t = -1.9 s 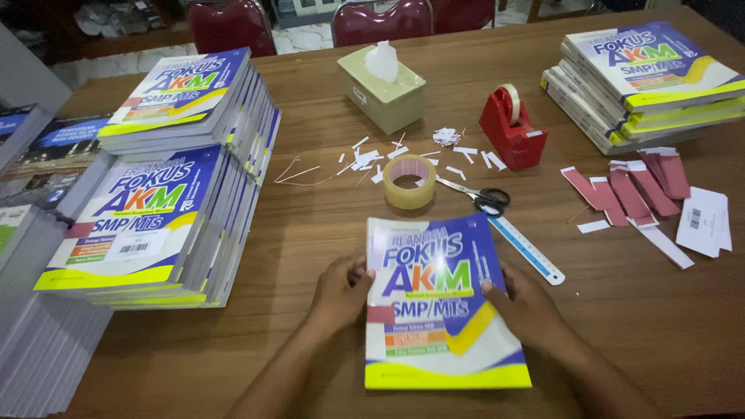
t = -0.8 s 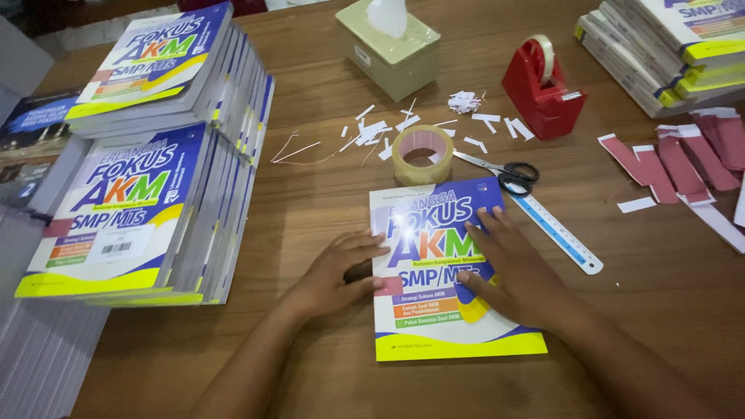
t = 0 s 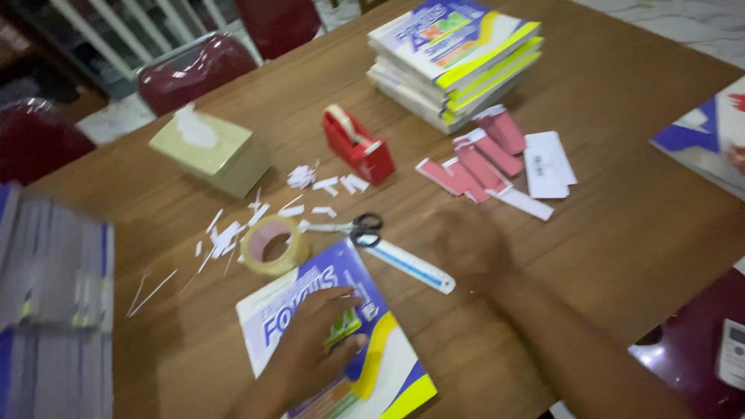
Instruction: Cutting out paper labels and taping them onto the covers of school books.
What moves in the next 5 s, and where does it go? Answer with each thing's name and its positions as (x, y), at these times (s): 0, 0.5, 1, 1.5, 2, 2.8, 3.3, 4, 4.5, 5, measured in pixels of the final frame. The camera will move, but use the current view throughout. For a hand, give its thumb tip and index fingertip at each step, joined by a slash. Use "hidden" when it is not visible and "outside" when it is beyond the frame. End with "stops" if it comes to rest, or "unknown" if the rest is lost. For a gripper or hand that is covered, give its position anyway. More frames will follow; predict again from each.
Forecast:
white barcode label: (544, 168) (544, 168) (539, 176) (546, 162) (548, 167) (393, 282) (287, 294) (213, 274) (199, 297) (217, 290)
black-handled scissors: (349, 228) (349, 228) (349, 228) (349, 228) (349, 228) (349, 228) (359, 238) (346, 216) (273, 274) (281, 284)
left hand: (359, 343)/(362, 305) (513, 201)/(522, 188) (537, 166)/(523, 151) (545, 168)/(546, 157) (547, 152)/(536, 124) (390, 296)/(368, 259) (274, 280)/(277, 271) (178, 252)/(192, 242) (166, 269)/(169, 269) (187, 268)/(199, 257)
right hand: (440, 233)/(434, 219) (561, 168)/(562, 152) (557, 173)/(567, 153) (559, 171)/(568, 151) (555, 167)/(571, 147) (404, 254)/(402, 252) (372, 240)/(373, 239) (342, 235)/(325, 209) (250, 319)/(239, 291) (237, 317)/(269, 296)

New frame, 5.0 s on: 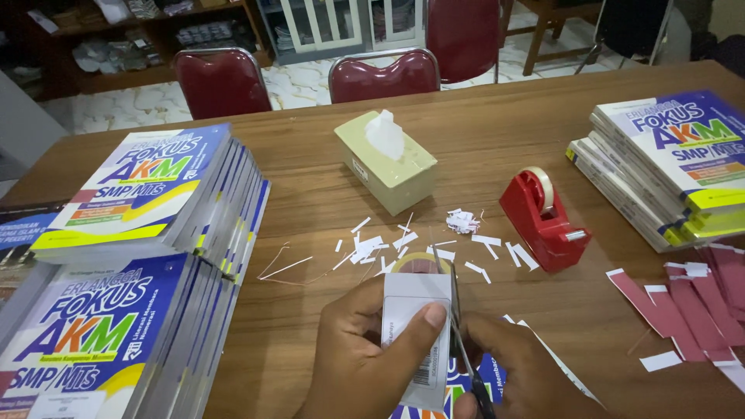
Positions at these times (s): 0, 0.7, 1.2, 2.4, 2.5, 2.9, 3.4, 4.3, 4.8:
white barcode label: (416, 338) (413, 344) (416, 333) (390, 309) (389, 308) (384, 308) (381, 307) (394, 324) (403, 355)
black-handled scissors: (463, 353) (466, 356) (475, 341) (472, 338) (471, 337) (469, 337) (471, 336) (504, 307) (490, 359)
left hand: (432, 321)/(437, 307) (432, 325)/(434, 285) (431, 335)/(429, 286) (393, 314)/(389, 275) (393, 316)/(389, 275) (386, 313)/(383, 272) (384, 309)/(381, 272) (397, 326)/(403, 294) (402, 352)/(419, 330)
right hand: (451, 396)/(455, 366) (453, 404)/(455, 382) (481, 406)/(477, 378) (478, 408)/(498, 393) (476, 405)/(494, 393) (470, 408)/(495, 395) (474, 404)/(503, 389) (507, 357)/(496, 349) outside/(507, 376)

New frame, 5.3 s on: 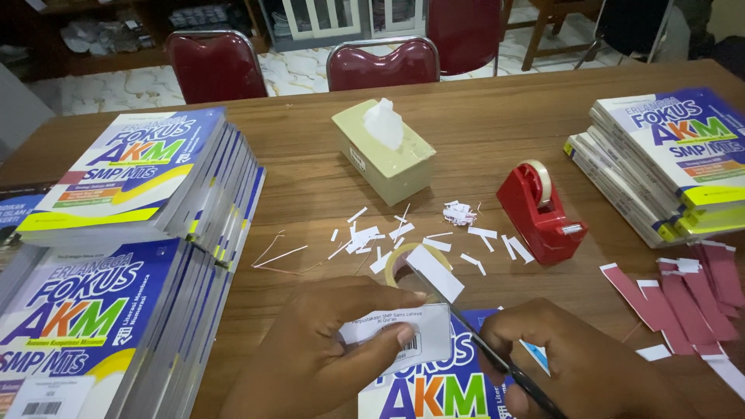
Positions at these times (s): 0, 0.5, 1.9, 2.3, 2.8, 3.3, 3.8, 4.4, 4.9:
white barcode label: (399, 338) (398, 333) (403, 296) (406, 301) (405, 297) (406, 296) (398, 297) (397, 304) (390, 276)
black-handled scissors: (483, 343) (509, 345) (458, 333) (453, 332) (454, 330) (455, 330) (457, 327) (465, 335) (474, 310)
left hand: (401, 336)/(415, 313) (402, 335)/(412, 298) (430, 294)/(431, 284) (436, 301)/(431, 299) (435, 299)/(438, 291) (435, 297)/(437, 295) (426, 305)/(421, 302) (420, 317)/(417, 317) (392, 296)/(384, 255)
right hand: (501, 404)/(497, 358) (501, 387)/(525, 370) (436, 375)/(436, 327) (435, 377)/(434, 342) (435, 367)/(435, 339) (436, 369)/(429, 335) (453, 377)/(465, 363) (470, 398)/(489, 366) (481, 367)/(484, 357)

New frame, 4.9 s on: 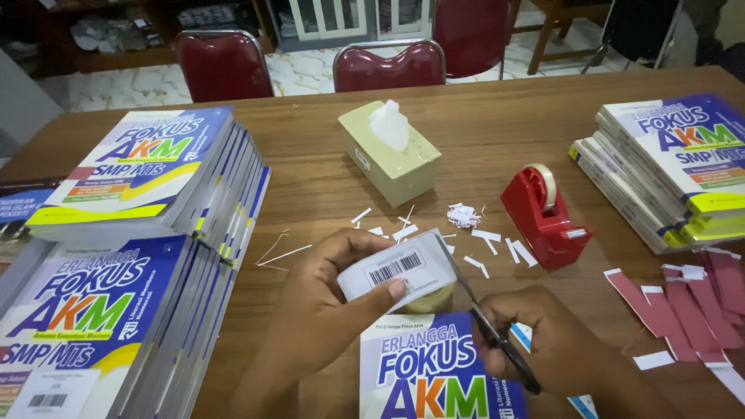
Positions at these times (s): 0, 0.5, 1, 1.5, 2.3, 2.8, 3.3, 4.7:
white barcode label: (397, 274) (402, 274) (398, 274) (393, 269) (371, 290) (372, 289) (394, 299) (368, 253)
black-handled scissors: (478, 310) (483, 310) (481, 312) (474, 315) (448, 336) (448, 335) (460, 325) (455, 325)
left hand: (398, 293)/(391, 252) (400, 295)/(388, 259) (394, 295)/(387, 258) (390, 285)/(380, 259) (418, 289)/(419, 280) (420, 286)/(417, 283) (443, 302)/(443, 315) (401, 288)/(403, 282)
right hand: (485, 364)/(486, 356) (487, 360)/(490, 356) (485, 368)/(488, 355) (474, 368)/(478, 361) (439, 393)/(447, 382) (438, 387)/(446, 375) (443, 380)/(452, 371) (441, 379)/(451, 368)

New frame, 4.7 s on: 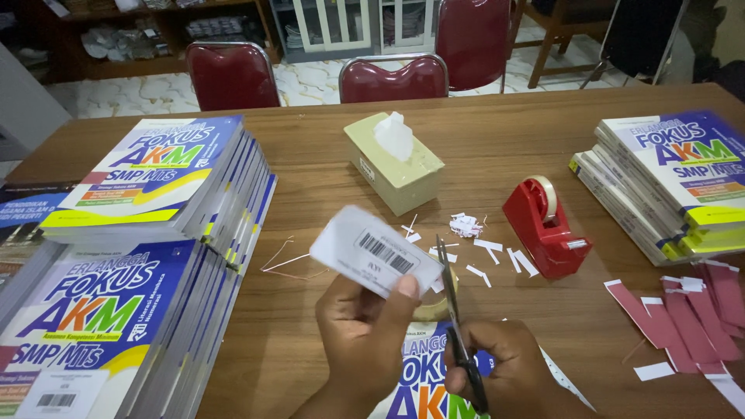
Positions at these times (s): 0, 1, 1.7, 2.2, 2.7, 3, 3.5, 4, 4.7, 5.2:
white barcode label: (376, 255) (438, 370) (448, 385) outside outside outside outside outside outside outside
black-handled scissors: (458, 329) (530, 318) (541, 310) stops
left hand: (407, 289)/(409, 283) (434, 409)/outside (426, 398)/(448, 383) outside outside/(398, 418) outside outside outside outside outside/(451, 384)
right hand: (444, 380)/(454, 371) (553, 361)/(553, 320) (519, 373)/(502, 360) outside outside outside outside outside outside (571, 318)/(591, 280)

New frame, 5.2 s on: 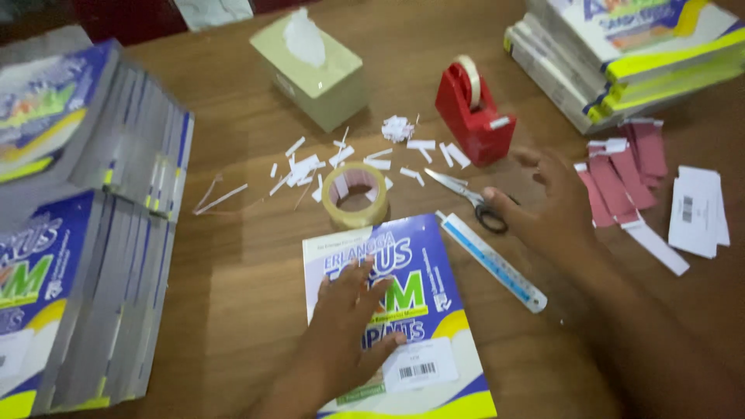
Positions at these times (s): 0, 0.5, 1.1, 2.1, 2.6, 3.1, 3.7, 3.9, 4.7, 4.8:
Fokus AKM book with pink spine tag: (390, 322) (387, 306) (355, 280) (348, 285) stops
wide roll of clear tape: (355, 196) (352, 193) (399, 217) outside outside outside (475, 351) (463, 328) stops
left hand: (399, 338)/(389, 283) (403, 326)/(395, 269) (366, 285)/(357, 235) outside outside outside (337, 360)/(336, 360) (330, 325)/(331, 329) (334, 326)/(334, 321) (333, 324)/(334, 320)
right hand: (493, 198)/(511, 155) (378, 217)/(346, 203) (427, 257)/(415, 229) unknown

